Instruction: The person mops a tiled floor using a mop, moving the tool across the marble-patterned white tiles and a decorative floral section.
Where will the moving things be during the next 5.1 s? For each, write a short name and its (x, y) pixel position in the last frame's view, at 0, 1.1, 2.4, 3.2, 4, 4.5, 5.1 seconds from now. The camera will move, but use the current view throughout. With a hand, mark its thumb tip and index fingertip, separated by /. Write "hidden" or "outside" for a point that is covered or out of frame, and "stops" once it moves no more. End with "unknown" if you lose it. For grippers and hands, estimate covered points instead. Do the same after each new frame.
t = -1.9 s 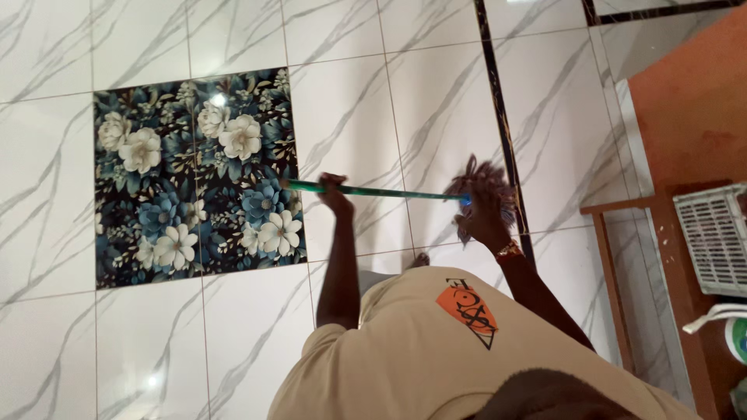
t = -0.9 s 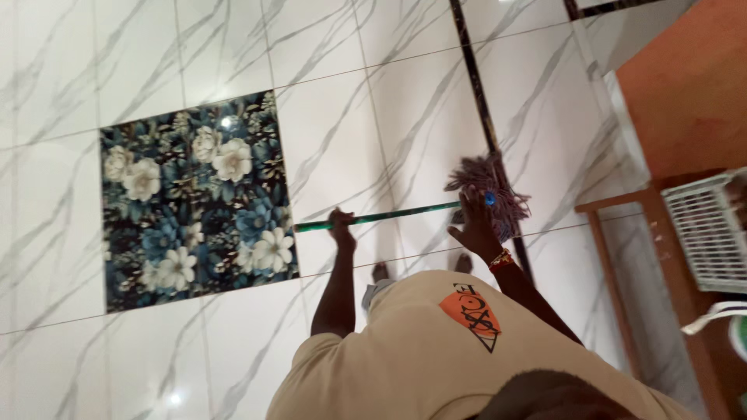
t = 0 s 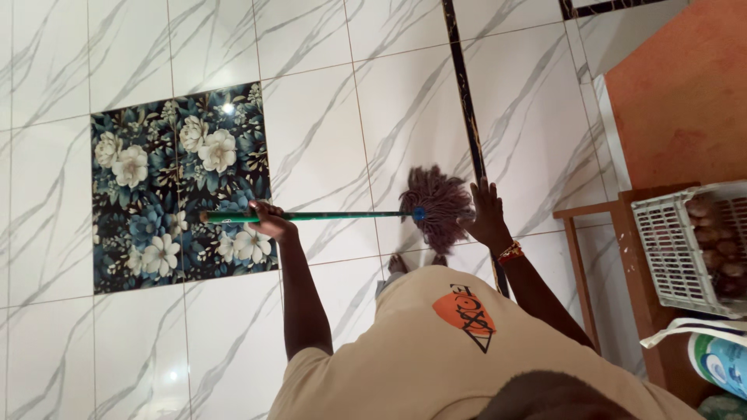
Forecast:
string mop with green handle: (344, 215) (444, 208) (483, 206) (625, 176) (580, 181) (502, 203) (487, 216)
left hand: (254, 200)/(261, 208) (364, 201)/(370, 201) (569, 182)/(557, 173) (539, 208)/(533, 177) (463, 216)/(453, 188) (444, 227)/(438, 197) (429, 235)/(420, 207)
right hand: (458, 221)/(474, 182) (486, 218)/(501, 181) (535, 172)/(524, 166) (666, 133)/(671, 136) (679, 137)/(667, 144) (591, 167)/(585, 167) (599, 174)/(580, 186)

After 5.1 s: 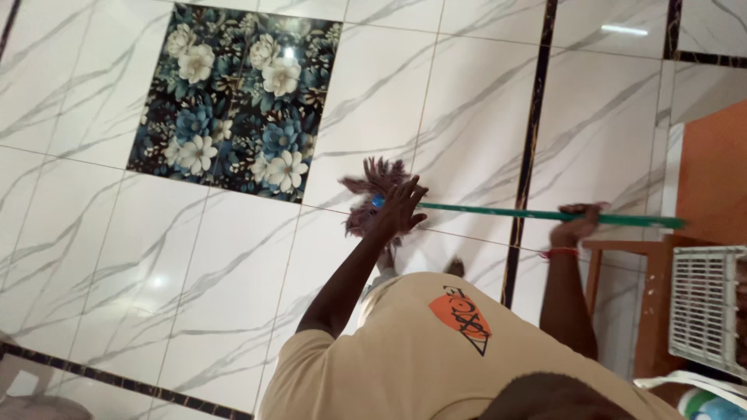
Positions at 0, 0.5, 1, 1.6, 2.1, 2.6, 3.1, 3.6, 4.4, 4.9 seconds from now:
string mop with green handle: (490, 211) (401, 190) (366, 180) (313, 190) (261, 177) (302, 185) (240, 165) (195, 157) (176, 170) (125, 160)
left hand: (427, 214)/(427, 184) (351, 197)/(344, 160) (321, 197)/(310, 157) (276, 199)/(267, 161) (262, 207)/(256, 167) (239, 212)/(229, 171) (179, 173)/(155, 131) (148, 164)/(127, 122) (121, 164)/(100, 123) (85, 163)/(60, 123)
right hand: (613, 197)/(590, 205) (461, 169)/(468, 164) (428, 162)/(427, 164) (370, 181)/(369, 184) (314, 173)/(316, 175) (364, 169)/(363, 177) (281, 147)/(283, 154) (235, 142)/(236, 149) (221, 158)/(223, 164) (159, 146)/(161, 149)

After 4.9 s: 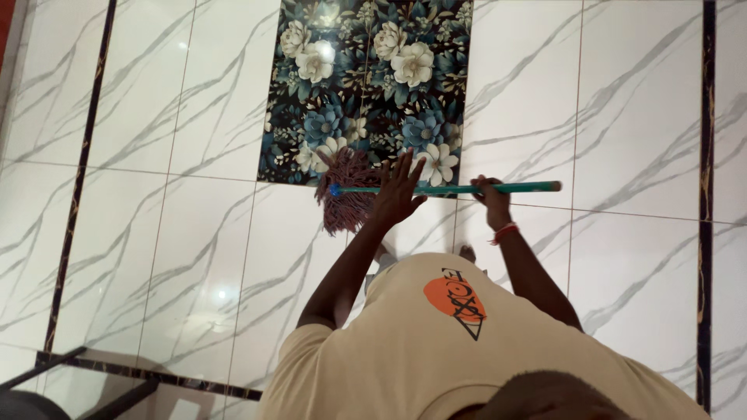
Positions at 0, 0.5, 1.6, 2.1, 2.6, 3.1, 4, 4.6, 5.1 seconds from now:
string mop with green handle: (430, 190) (419, 195) (309, 181) (215, 170) (238, 163) (167, 144) (156, 132) (84, 122) (11, 127)
left hand: (427, 199)/(423, 159) (379, 204)/(375, 165) (287, 200)/(277, 164) (224, 200)/(212, 161) (190, 183)/(176, 144) (162, 155)/(142, 116) (105, 154)/(87, 115) (74, 157)/(53, 120) outside
right hand: (480, 177)/(479, 180) (485, 187)/(486, 188) (361, 165)/(362, 169) (262, 155)/(263, 157) (288, 144)/(292, 148) (213, 128)/(214, 131) (195, 106)/(196, 112) (116, 101)/(124, 109) (54, 106)/(59, 109)

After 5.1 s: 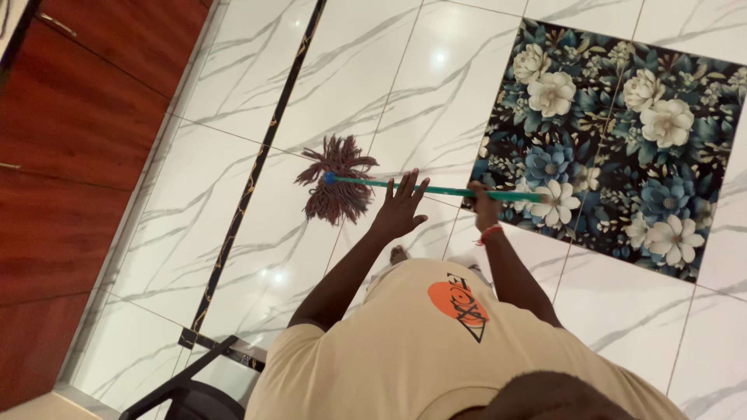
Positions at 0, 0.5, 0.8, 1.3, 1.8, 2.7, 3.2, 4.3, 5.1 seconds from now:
string mop with green handle: (409, 187) (441, 189) (388, 176) (303, 159) (276, 158) (223, 161) (203, 151) (121, 139) (119, 132)
left hand: (426, 219)/(426, 179) (392, 202)/(393, 165) (371, 192)/(369, 153) (322, 185)/(318, 145) (285, 181)/(281, 141) (235, 195)/(228, 157) (172, 147)/(159, 109) (133, 152)/(122, 114) (110, 151)/(102, 113)
right hand: (475, 176)/(472, 179) (517, 181)/(516, 183) (452, 174)/(450, 176) (351, 153)/(353, 159) (327, 150)/(330, 154) (267, 154)/(271, 159) (245, 147)/(247, 149) (161, 138)/(168, 139) (155, 130)/(164, 129)

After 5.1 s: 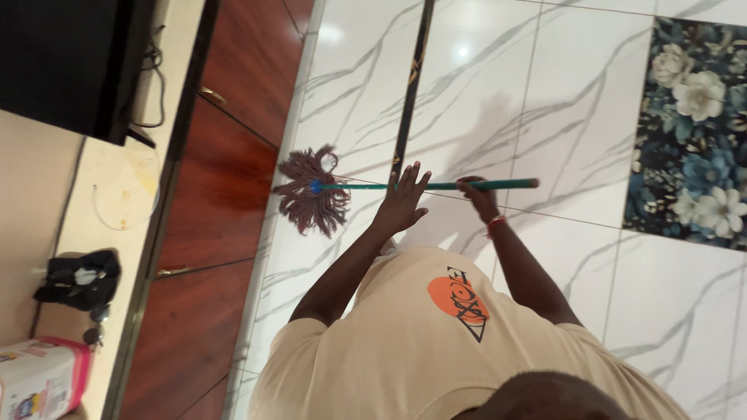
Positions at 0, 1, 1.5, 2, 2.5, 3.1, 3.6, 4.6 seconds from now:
string mop with green handle: (397, 187) (498, 199) (396, 195) (430, 193) (511, 214) (434, 185) (382, 176) (384, 194)
left hand: (427, 213)/(429, 173) (478, 238)/(481, 198) (461, 247)/(459, 206) (432, 248)/(432, 208) (411, 239)/(414, 200) (412, 236)/(414, 196) (436, 238)/(435, 196) (426, 233)/(426, 189)
right hand: (456, 180)/(457, 178) (576, 191)/(575, 190) (447, 205)/(443, 198) (496, 184)/(493, 181) (616, 202)/(619, 204) (499, 168)/(503, 169) (439, 164)/(440, 162) (460, 191)/(461, 188)

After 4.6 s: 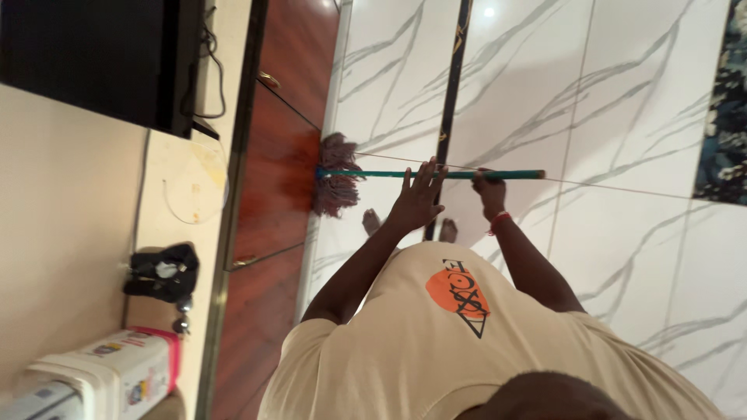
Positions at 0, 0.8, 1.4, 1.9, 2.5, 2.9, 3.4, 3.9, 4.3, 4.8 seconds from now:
string mop with green handle: (399, 174) (450, 180) (346, 164) (305, 159) (318, 159) (332, 164) (330, 170) (304, 159) (350, 167) (393, 178)
left hand: (443, 211)/(443, 166) (359, 199)/(361, 158) (356, 195)/(356, 152) (331, 151)/(321, 152) (348, 147)/(335, 156) (328, 133)/(321, 146) (276, 133)/(271, 145) (248, 127)/(248, 142) (309, 137)/(307, 152) (344, 152)/(343, 153)
right hand: (476, 169)/(477, 166) (557, 158)/(559, 160) (392, 156)/(395, 148) (354, 165)/(360, 137) (390, 188)/(393, 176) (405, 197)/(408, 187) (436, 200)/(441, 190) (443, 206)/(447, 196) (437, 209)/(448, 185) (464, 222)/(479, 197)

